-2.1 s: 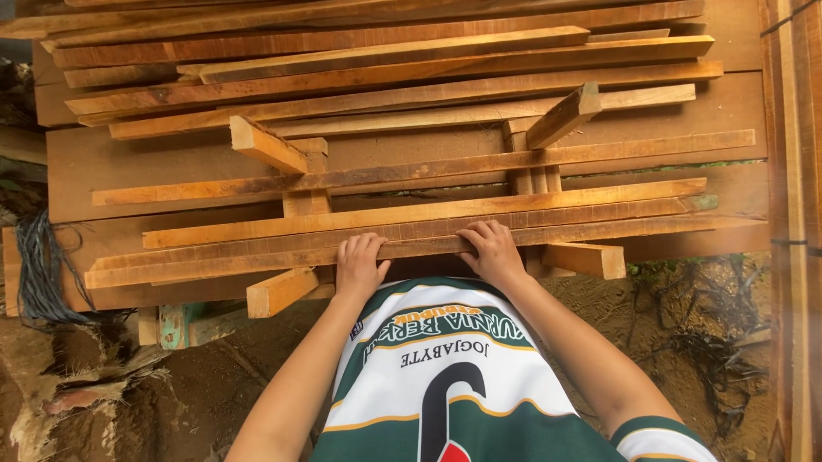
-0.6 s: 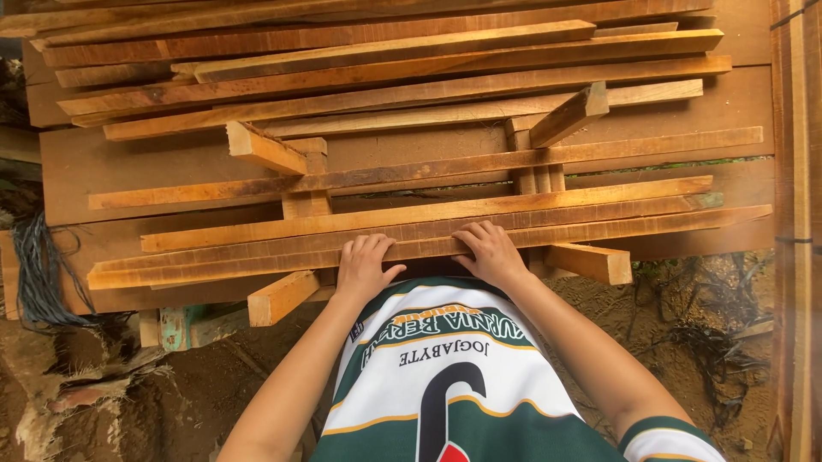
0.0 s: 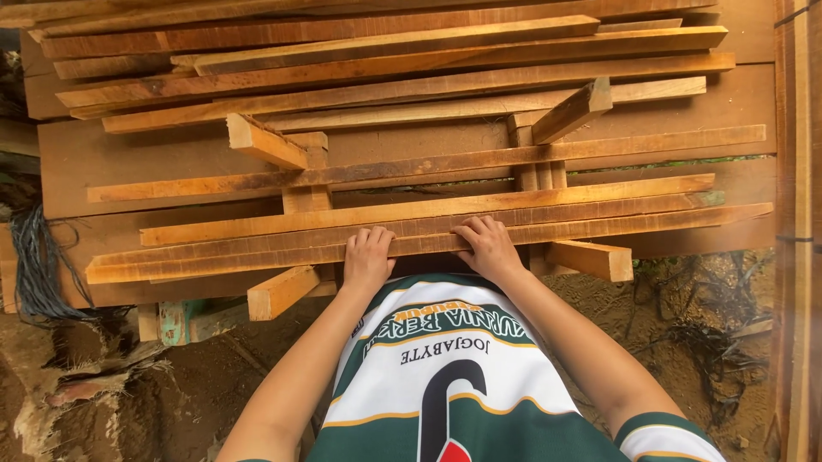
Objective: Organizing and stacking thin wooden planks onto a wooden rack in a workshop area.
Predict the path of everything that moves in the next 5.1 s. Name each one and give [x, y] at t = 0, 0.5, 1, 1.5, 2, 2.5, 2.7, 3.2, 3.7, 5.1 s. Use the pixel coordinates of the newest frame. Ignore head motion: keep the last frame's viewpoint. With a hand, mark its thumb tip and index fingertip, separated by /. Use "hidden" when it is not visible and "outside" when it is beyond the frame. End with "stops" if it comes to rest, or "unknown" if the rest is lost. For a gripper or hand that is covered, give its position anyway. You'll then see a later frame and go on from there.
thin wooden plank with a dark tapered tip: [430, 244] [426, 243] [423, 229] [419, 203] [416, 164] [412, 192] stops
long orange wooden plank: hidden hidden hidden outside outside outside outside outside [414, 44] [424, 258]
left hand: [392, 260]/[392, 238] [391, 263]/[391, 228] [390, 245]/[381, 223] [388, 224]/[384, 204] [402, 189]/[393, 164] [371, 0]/outside outside outside [377, 80]/[354, 57] [397, 275]/[396, 250]
right hand: [459, 254]/[456, 230] [458, 253]/[457, 226] [454, 232]/[457, 214] [452, 218]/[448, 195] [428, 178]/[433, 150] outside outside outside [470, 65]/[493, 39] [471, 265]/[468, 243]

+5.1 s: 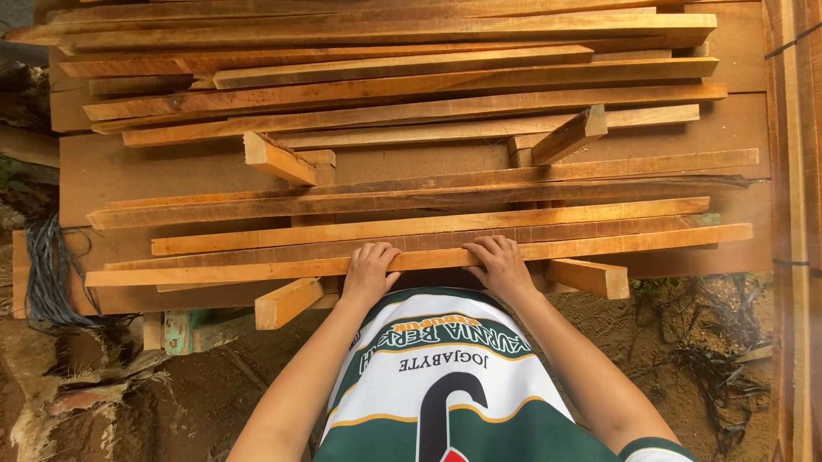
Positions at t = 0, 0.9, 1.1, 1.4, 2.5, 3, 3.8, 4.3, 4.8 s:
right hand: [469, 268]/[466, 247] [465, 264]/[466, 243] [466, 265]/[468, 251] [454, 265]/[459, 243] [447, 267]/[455, 252] [453, 268]/[452, 247] [451, 265]/[451, 242] [441, 261]/[448, 240] [448, 267]/[447, 241]

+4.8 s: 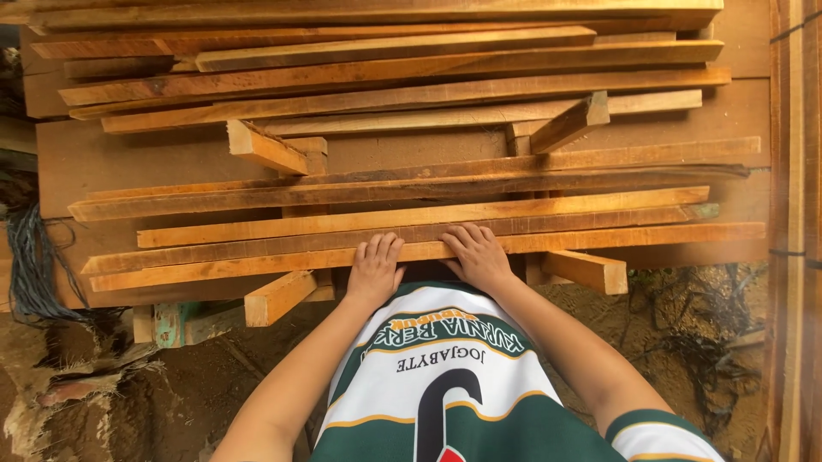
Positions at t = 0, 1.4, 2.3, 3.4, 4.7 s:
long brown wooden plank with a pointed end: hidden hidden outside outside [396, 208]
left hand: [404, 269]/[400, 239] [422, 258]/[407, 242] outside outside [355, 228]/[357, 204]
right hand: [445, 263]/[443, 237] [436, 189]/[440, 181] outside outside [463, 220]/[470, 193]

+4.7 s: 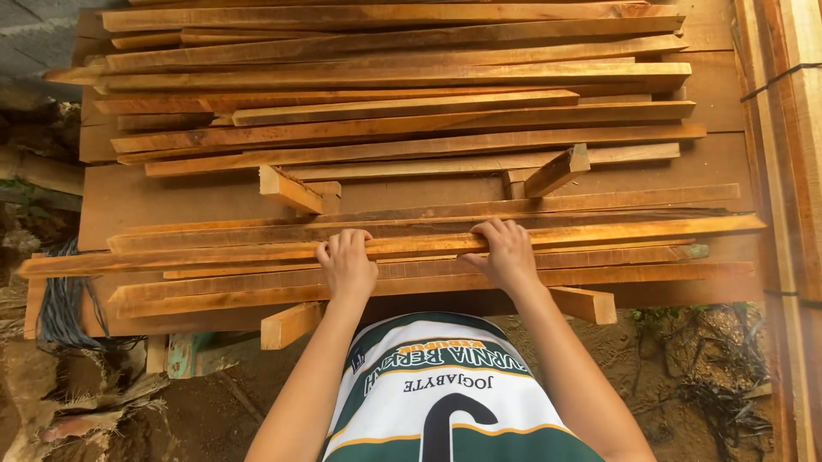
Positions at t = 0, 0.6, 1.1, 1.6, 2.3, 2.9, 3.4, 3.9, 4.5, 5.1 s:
long orange wooden plank: [434, 284] [434, 284] [434, 284] [430, 272] [427, 206] stops
long brown wooden plank with a pointed end: [405, 246] [415, 261] [419, 260] [417, 253] [417, 253] [418, 263] [426, 280] [419, 285] stops
left hand: [364, 265]/[367, 243] [386, 268]/[376, 253] [387, 269]/[382, 261] [383, 291]/[383, 271] [383, 215]/[381, 203] [386, 276]/[389, 256] [403, 297]/[399, 271] [389, 300]/[391, 279] [405, 297]/[392, 277] [405, 259]/[393, 270]
right hand: [469, 258]/[475, 232] [462, 265]/[466, 250] [457, 267]/[466, 255] [459, 280]/[457, 262] [453, 204]/[456, 190] [468, 272]/[466, 250] [456, 294]/[457, 268] [464, 293]/[459, 272] [458, 293]/[457, 271] [451, 248]/[456, 232]

